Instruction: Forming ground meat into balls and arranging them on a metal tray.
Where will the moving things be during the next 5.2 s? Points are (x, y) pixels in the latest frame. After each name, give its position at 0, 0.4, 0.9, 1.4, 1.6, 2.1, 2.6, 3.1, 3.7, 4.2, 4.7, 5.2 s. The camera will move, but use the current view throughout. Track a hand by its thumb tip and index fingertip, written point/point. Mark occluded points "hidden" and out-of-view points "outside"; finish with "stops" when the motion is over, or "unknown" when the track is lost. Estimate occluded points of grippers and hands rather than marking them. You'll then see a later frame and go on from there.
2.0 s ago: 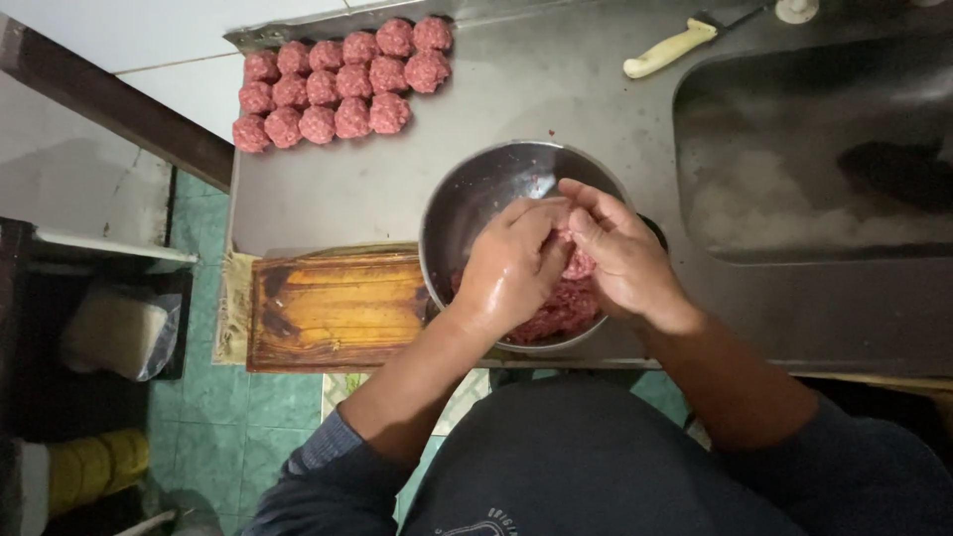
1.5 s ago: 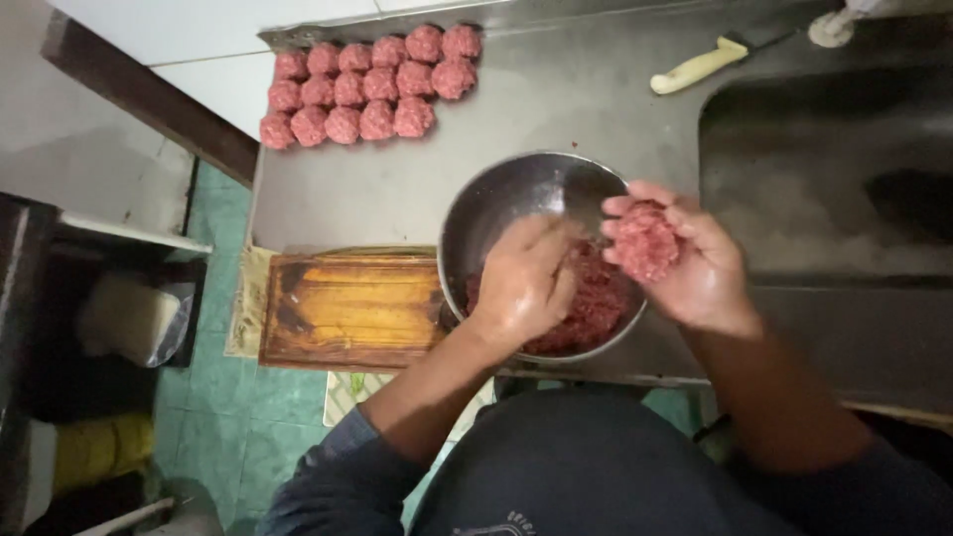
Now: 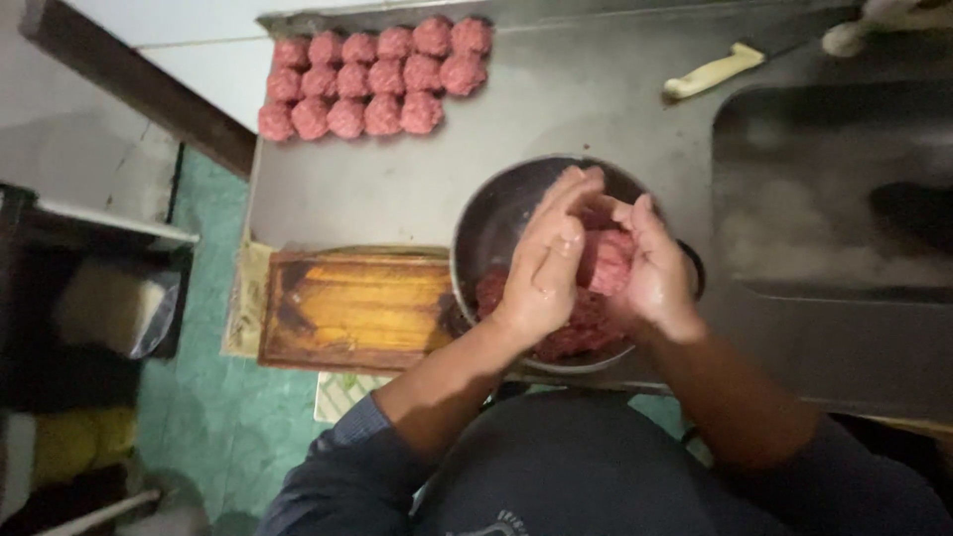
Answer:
steel bowl with handles: (563, 265) (563, 265) (563, 265) (565, 263) (567, 261) (594, 253) stops
ground meat ball: (605, 261) (496, 152) (467, 108) stops
ground meat ball: hidden hidden hidden hidden hidden hidden (604, 257) (664, 240) (677, 252) (687, 260) (707, 259) hidden
left hand: (568, 219)/(584, 193) (517, 172)/(508, 136) (460, 66)/(455, 52) (596, 331)/(588, 271) (599, 317)/(589, 287) (626, 316)/(626, 297) (614, 283)/(618, 264) (676, 254)/(662, 225) (714, 261)/(711, 238) (601, 306)/(592, 300) (599, 303)/(581, 292) (719, 308)/(717, 247)
right hand: (661, 206)/(601, 205) (666, 225)/(630, 200) (707, 282)/(703, 266) (668, 254)/(676, 234) (673, 241)/(682, 221) (694, 231)/(704, 208) (688, 226)/(707, 198) (715, 202)/(650, 200) (736, 201)/(651, 202) (742, 209)/(680, 219) (754, 206)/(695, 216) (717, 209)/(647, 219)

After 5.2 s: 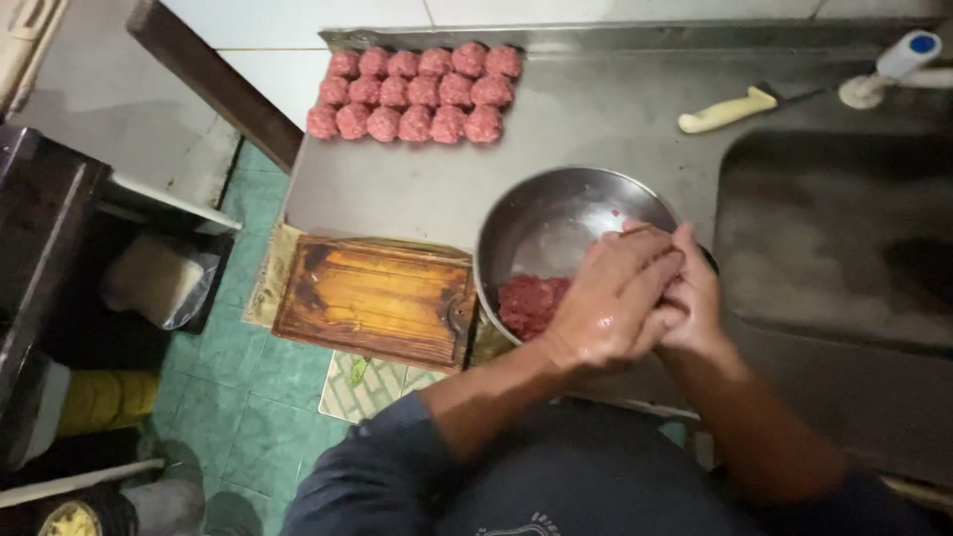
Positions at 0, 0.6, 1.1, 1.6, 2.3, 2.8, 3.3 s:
ground meat ball: hidden hidden hidden hidden (697, 287) (684, 284) (651, 264)
left hand: (674, 309)/(673, 249) (648, 266)/(652, 246) (600, 250)/(614, 241) (612, 271)/(624, 244) (607, 265)/(604, 261) (591, 254)/(583, 242) (650, 267)/(649, 217)
right hand: (693, 225)/(628, 230) (681, 213)/(602, 210) (659, 215)/(576, 205) (659, 212)/(610, 226) (773, 248)/(701, 250) (747, 242)/(684, 246) (718, 233)/(643, 222)

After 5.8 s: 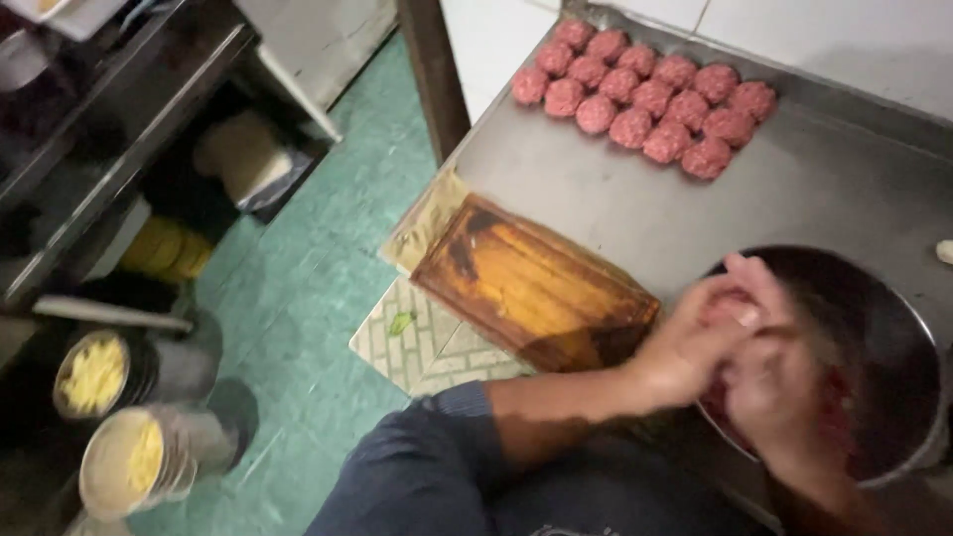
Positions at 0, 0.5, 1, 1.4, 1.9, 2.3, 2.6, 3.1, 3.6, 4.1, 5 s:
steel bowl with handles: (819, 368) (819, 368) (819, 368) (803, 341) (806, 345) (805, 343) stops
ground meat ball: (730, 316) (483, 102) (519, 109) stops
ground meat ball: hidden hidden hidden hidden hidden (822, 359) (872, 370) (895, 356) (901, 361) (945, 383) hidden
left hand: (742, 315)/(747, 293) (534, 108)/(518, 93) (511, 78)/(510, 73) (752, 391)/(753, 346) (759, 409)/(773, 371) (812, 398)/(830, 385) (903, 353)/(876, 355) (928, 391)/(935, 334) (938, 366)/(935, 351) outside outside

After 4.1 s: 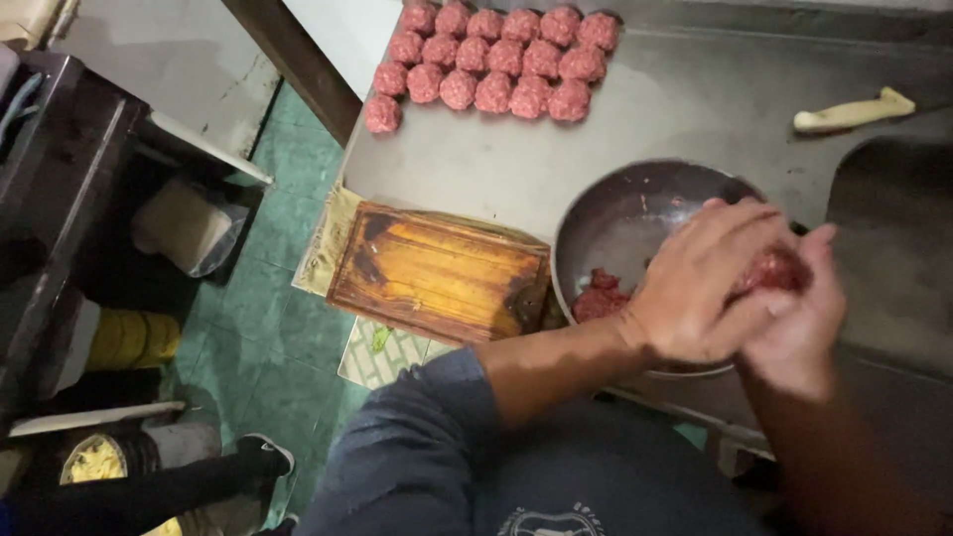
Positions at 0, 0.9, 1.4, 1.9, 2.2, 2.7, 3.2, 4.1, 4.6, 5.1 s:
ground meat ball: (774, 274) hidden hidden (746, 262) (741, 268) (512, 179) (411, 112) stops
left hand: (780, 294)/(790, 240) (814, 299)/(835, 253) (812, 300)/(821, 249) (684, 242)/(716, 207) (705, 238)/(724, 221) (526, 190)/(526, 175) (397, 84)/(390, 70) (717, 254)/(703, 224) (707, 308)/(699, 288) (699, 281)/(711, 253)
right hand: (826, 247)/(755, 233) (814, 243)/(755, 221) (816, 273)/(763, 226) (847, 242)/(755, 224) (794, 233)/(725, 214) (693, 230)/(676, 200) (735, 289)/(733, 273) (747, 283)/(748, 270) (738, 287)/(738, 275) (765, 261)/(754, 241)

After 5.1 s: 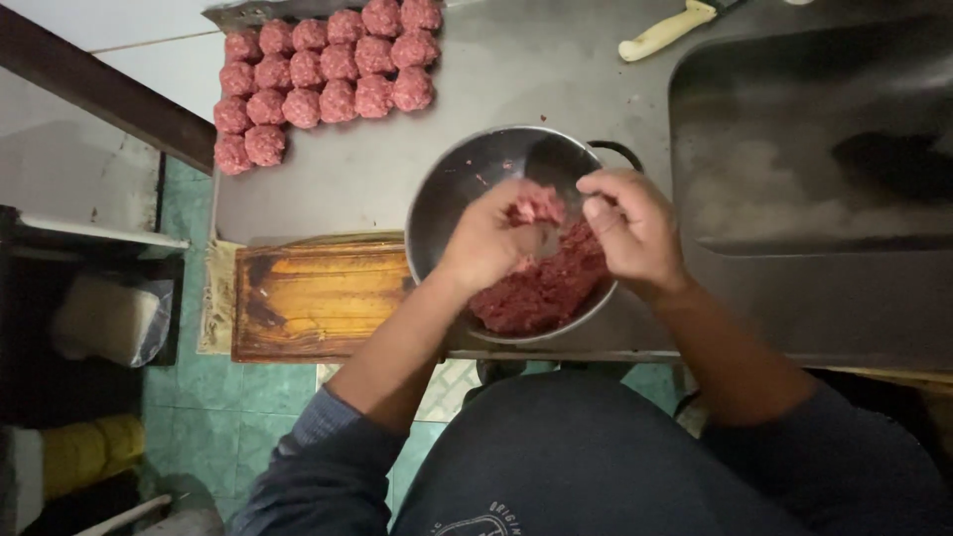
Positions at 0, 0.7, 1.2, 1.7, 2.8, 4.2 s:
ground meat ball: (536, 207) (546, 223) (554, 236) (596, 219) (563, 224) hidden
left hand: (549, 239)/(553, 209) (571, 253)/(575, 222) (544, 252)/(545, 211) (555, 250)/(535, 200) (551, 246)/(542, 195) (533, 215)/(545, 174)
right hand: (594, 205)/(584, 188) (595, 195)/(558, 193) (554, 220)/(540, 189) (616, 189)/(587, 177) (601, 173)/(555, 176) (600, 168)/(517, 163)

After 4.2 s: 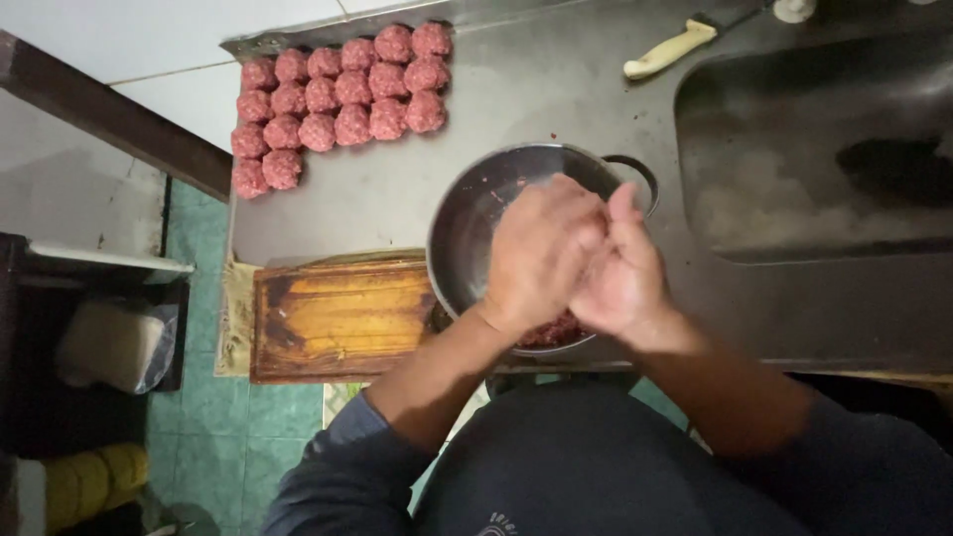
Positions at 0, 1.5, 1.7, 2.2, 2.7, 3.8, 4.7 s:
ground meat ball: hidden hidden (549, 237) (320, 178) (318, 168) stops
left hand: (574, 223)/(581, 184) (593, 264)/(599, 201) (525, 247)/(514, 198) (328, 179)/(317, 165) (285, 141)/(280, 133) (620, 244)/(634, 242) (557, 267)/(543, 226)
right hand: (632, 178)/(552, 174) (626, 186)/(563, 209) (602, 197)/(538, 193) (579, 234)/(572, 228) (642, 229)/(648, 221) (639, 198)/(663, 169) (555, 284)/(549, 267)

